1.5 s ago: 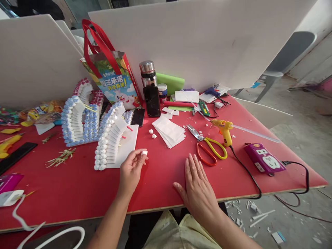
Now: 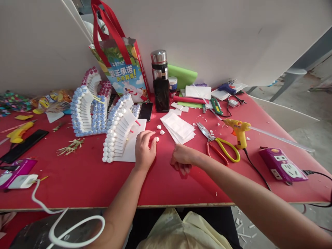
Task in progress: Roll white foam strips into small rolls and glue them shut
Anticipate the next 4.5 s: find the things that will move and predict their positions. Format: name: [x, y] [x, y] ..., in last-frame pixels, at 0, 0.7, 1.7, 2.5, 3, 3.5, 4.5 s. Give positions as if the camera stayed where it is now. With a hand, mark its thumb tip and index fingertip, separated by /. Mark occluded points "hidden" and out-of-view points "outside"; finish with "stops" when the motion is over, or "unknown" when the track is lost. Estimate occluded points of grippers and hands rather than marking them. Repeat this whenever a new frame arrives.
left hand: [156, 138]/[156, 133] [155, 138]/[156, 133] [156, 138]/[156, 133] [153, 138]/[156, 141] [160, 141]/[160, 142] [162, 141]/[164, 141] [185, 133]/[184, 136]
right hand: [172, 164]/[175, 169] [173, 162]/[174, 168] [170, 156]/[171, 162] [176, 171]/[186, 150] [174, 180]/[179, 156] [215, 148]/[208, 148] [184, 134]/[186, 136]

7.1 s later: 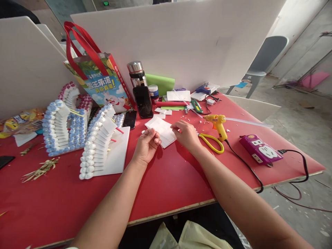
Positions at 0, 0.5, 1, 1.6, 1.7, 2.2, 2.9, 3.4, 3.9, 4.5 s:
white foam strip: [162, 130] [161, 129] [165, 114] [158, 134] [163, 137] [165, 143] [171, 144] stops
left hand: [156, 130]/[154, 134] [155, 129]/[153, 136] [173, 141]/[171, 145] [156, 130]/[153, 126] [161, 133]/[159, 127] [159, 132]/[159, 130] [154, 134]/[157, 132] [162, 135]/[160, 130] [161, 134]/[163, 132] [153, 135]/[155, 135]
right hand: [175, 130]/[171, 130] [170, 139]/[168, 135] [181, 118]/[183, 120] [179, 115]/[174, 127] [179, 115]/[172, 126] [169, 137]/[171, 136] [172, 131]/[169, 130] [169, 130]/[168, 124] [169, 137]/[173, 133] [176, 136]/[171, 134]

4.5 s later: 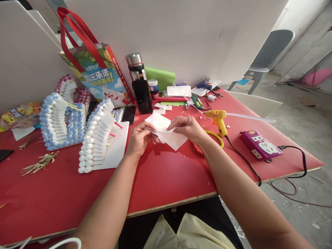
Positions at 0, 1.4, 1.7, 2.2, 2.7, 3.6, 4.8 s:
white foam strip: [172, 138] [174, 143] [175, 146] [179, 149] [181, 149] [181, 148] [184, 150]
left hand: [152, 130]/[154, 130] [156, 129]/[161, 127] [160, 130]/[161, 130] [163, 131]/[163, 132] [164, 132]/[162, 131] [161, 135]/[163, 128] [164, 137]/[164, 140]
right hand: [175, 131]/[170, 129] [160, 135]/[163, 144] [160, 134]/[162, 141] [161, 135]/[162, 141] [163, 132]/[165, 139] [165, 132]/[168, 136] [167, 135]/[170, 139]

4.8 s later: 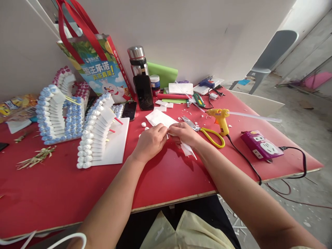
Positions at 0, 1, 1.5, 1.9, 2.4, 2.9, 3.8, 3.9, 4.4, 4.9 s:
white foam strip: [185, 148] [181, 150] [179, 150] [178, 150] [178, 150] [176, 142] stops
left hand: [165, 134]/[165, 137] [166, 127]/[165, 135] [164, 130]/[163, 136] [163, 132]/[165, 136] [165, 129]/[169, 126] [164, 127]/[166, 129] [165, 128]/[167, 130] [165, 129]/[166, 130] [166, 127]/[169, 127] [166, 128]/[169, 128]
right hand: [169, 132]/[171, 136] [169, 129]/[171, 132] [168, 129]/[168, 132] [170, 130]/[170, 133] [168, 129]/[167, 133] [168, 123]/[168, 127] [168, 129]/[168, 131] [168, 129]/[168, 131] [167, 126]/[170, 127] [168, 127]/[169, 130]

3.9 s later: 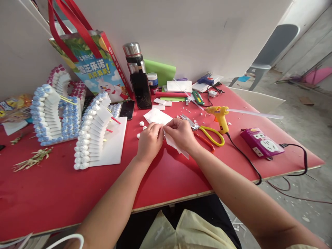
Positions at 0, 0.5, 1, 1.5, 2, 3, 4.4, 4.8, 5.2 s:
right hand: [166, 128]/[166, 130] [164, 125]/[168, 126] [166, 126]/[167, 129] [165, 120]/[164, 125] [162, 125]/[167, 127] [163, 127]/[166, 129] [165, 126]/[167, 129] [165, 128]/[166, 131] [166, 118]/[165, 128]

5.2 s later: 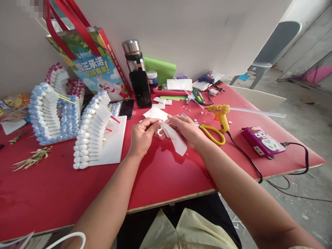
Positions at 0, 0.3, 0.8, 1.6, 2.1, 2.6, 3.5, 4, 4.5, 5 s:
right hand: [166, 117]/[165, 127] [165, 123]/[165, 127] [164, 125]/[168, 128] [164, 124]/[166, 128] [164, 125]/[165, 129] [165, 126]/[168, 129] [168, 117]/[163, 127] [163, 127]/[164, 126] [168, 128]/[168, 132] [168, 127]/[168, 130]

